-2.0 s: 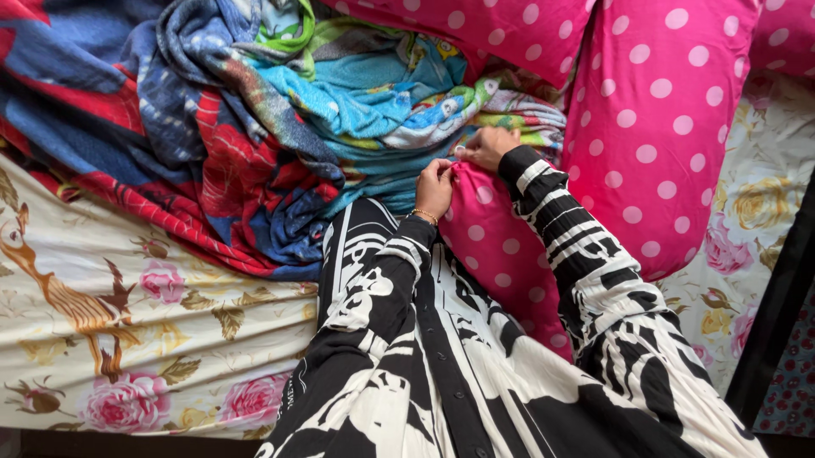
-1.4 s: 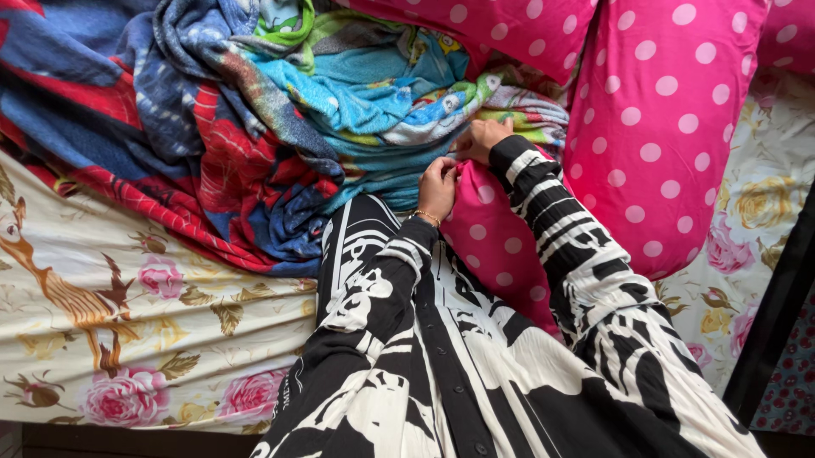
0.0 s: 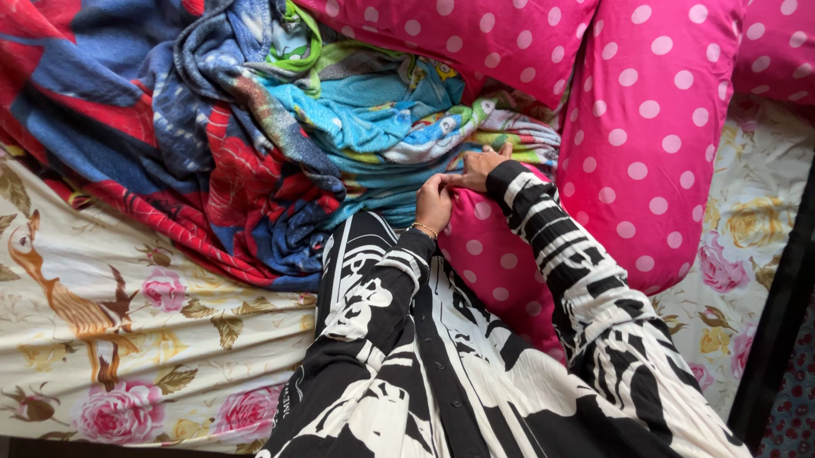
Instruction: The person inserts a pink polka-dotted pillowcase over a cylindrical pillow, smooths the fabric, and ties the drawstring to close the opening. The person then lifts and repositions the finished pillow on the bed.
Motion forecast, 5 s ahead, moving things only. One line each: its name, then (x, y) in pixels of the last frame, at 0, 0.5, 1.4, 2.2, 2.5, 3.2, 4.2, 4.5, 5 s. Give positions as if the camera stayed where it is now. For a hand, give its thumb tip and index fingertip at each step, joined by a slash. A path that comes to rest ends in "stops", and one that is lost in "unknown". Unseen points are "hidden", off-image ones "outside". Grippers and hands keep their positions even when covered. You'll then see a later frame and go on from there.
pink polka-dot bolster pillow: (499, 258) (495, 255) (487, 257) (448, 191) stops
pink polka-dot rectangular pillow: (465, 32) (465, 32) (465, 32) (465, 32) outside hidden outside outside outside
left hand: (447, 181)/(449, 178) (444, 182)/(439, 172) (447, 177)/(445, 171) (381, 59)/(368, 39) outside (367, 57)/outside (368, 23)/outside outside outside
right hand: (443, 180)/(471, 172) (446, 176)/(454, 163) (442, 170)/(456, 170) (488, 53)/(513, 41) (498, 31)/(550, 34) outside outside outside outside

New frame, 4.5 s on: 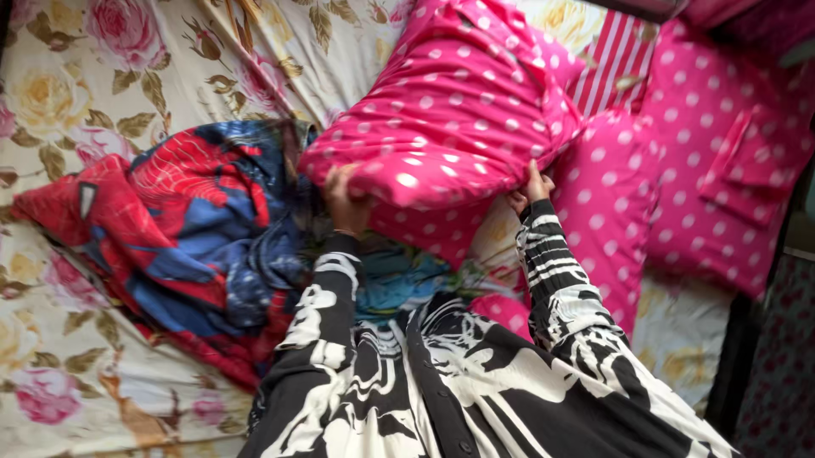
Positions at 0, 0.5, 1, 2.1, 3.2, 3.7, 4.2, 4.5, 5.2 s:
pink polka-dot rectangular pillow: (439, 121) (431, 87) (386, 58) (347, 17) (469, 66) (464, 66) (466, 108) (468, 115) (469, 138)
left hand: (374, 185)/(359, 167) (325, 145)/(311, 140) (269, 76)/(271, 108) (302, 101)/(307, 117) (360, 103)/(346, 102) (404, 174)/(408, 170) (385, 188)/(380, 186) (376, 200)/(376, 198) (370, 212)/(370, 207)
right hand: (533, 151)/(537, 165) (522, 106)/(545, 79) (517, 81)/(553, 64) (398, 75)/(408, 85) (542, 127)/(518, 133) (569, 70)/(577, 52) (540, 93)/(570, 88) (553, 117)/(568, 108) (547, 131)/(561, 140)

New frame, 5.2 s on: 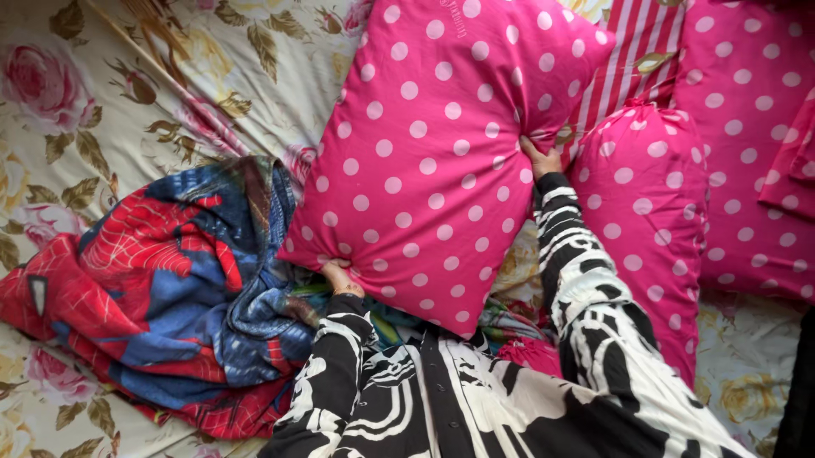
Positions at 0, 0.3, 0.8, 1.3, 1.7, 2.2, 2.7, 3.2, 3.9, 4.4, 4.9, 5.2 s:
pink polka-dot rectangular pillow: (436, 159) (434, 136) (505, 48) (455, 42) outside (442, 6) outside outside (437, 21) (492, 70) stops
pink polka-dot rectangular pillow: (751, 153) (751, 153) (751, 153) (751, 153) (751, 153) (751, 153) (751, 153) (751, 153) (751, 153) (751, 153) outside outside
folded pink polka-dot pillowcase: (792, 159) (792, 159) (792, 159) (792, 159) (792, 159) (792, 159) (792, 159) (792, 159) (792, 159) (792, 159) (792, 159) outside
left hand: (344, 241)/(345, 234) (339, 155)/(334, 143) (366, 39)/(336, 14) (314, 114)/(319, 115) (289, 33)/(286, 37) (285, 86)/(285, 93) (341, 74)/(362, 67) (317, 70)/(333, 67) (322, 119)/(338, 129) (515, 157)/(523, 152) (533, 175)/(542, 169) (515, 168)/(525, 165)
right hand: (523, 138)/(540, 145) (564, 117)/(577, 122) (565, 122)/(552, 145) (566, 110)/(568, 111) (546, 122)/(559, 128) (557, 108)/(557, 125) (576, 118)/(588, 107) (607, 122)/(606, 119) (580, 84)/(634, 85) (729, 232)/(747, 245) (730, 286)/(704, 303) (802, 276)/(789, 260)

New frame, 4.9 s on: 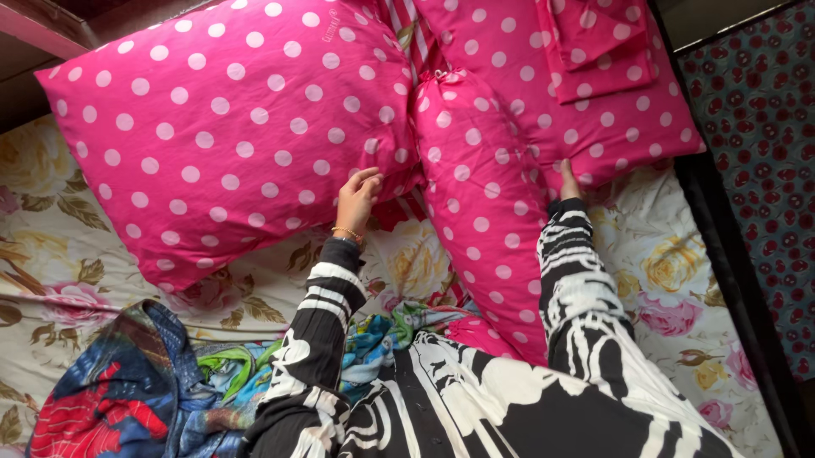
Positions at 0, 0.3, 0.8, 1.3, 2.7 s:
pink polka-dot rectangular pillow: (567, 76) (534, 55) (419, 109) (440, 135) (187, 161)
folded pink polka-dot pillowcase: (596, 45) outside (480, 52) (480, 55) (189, 110)
left hand: (373, 178)/(378, 169) (357, 183)/(364, 175) (338, 88)/(344, 92) (370, 121)/(370, 120) (236, 230)/(237, 223)
right hand: (564, 145)/(567, 168) (581, 107)/(573, 103) (486, 158)/(479, 156) (544, 187)/(519, 187) (340, 53)/(342, 13)

